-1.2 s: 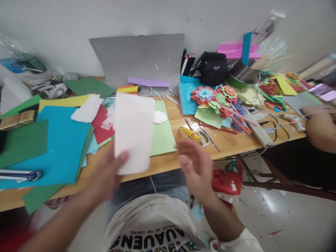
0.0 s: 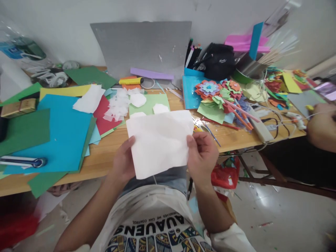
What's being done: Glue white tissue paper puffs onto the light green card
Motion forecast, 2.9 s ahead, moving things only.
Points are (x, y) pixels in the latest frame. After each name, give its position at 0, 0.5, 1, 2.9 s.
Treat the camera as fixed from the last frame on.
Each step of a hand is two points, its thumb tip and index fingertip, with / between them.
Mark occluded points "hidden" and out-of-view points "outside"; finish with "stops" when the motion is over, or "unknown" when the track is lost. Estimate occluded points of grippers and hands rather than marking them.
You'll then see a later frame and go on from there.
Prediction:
folded white tissue paper: (160, 143) (161, 113) (157, 104) (105, 93)
left hand: (137, 136)/(146, 134) (140, 111)/(143, 108) (136, 104)/(138, 103) (107, 88)/(112, 90)
right hand: (190, 135)/(192, 138) (198, 107)/(200, 109) unknown

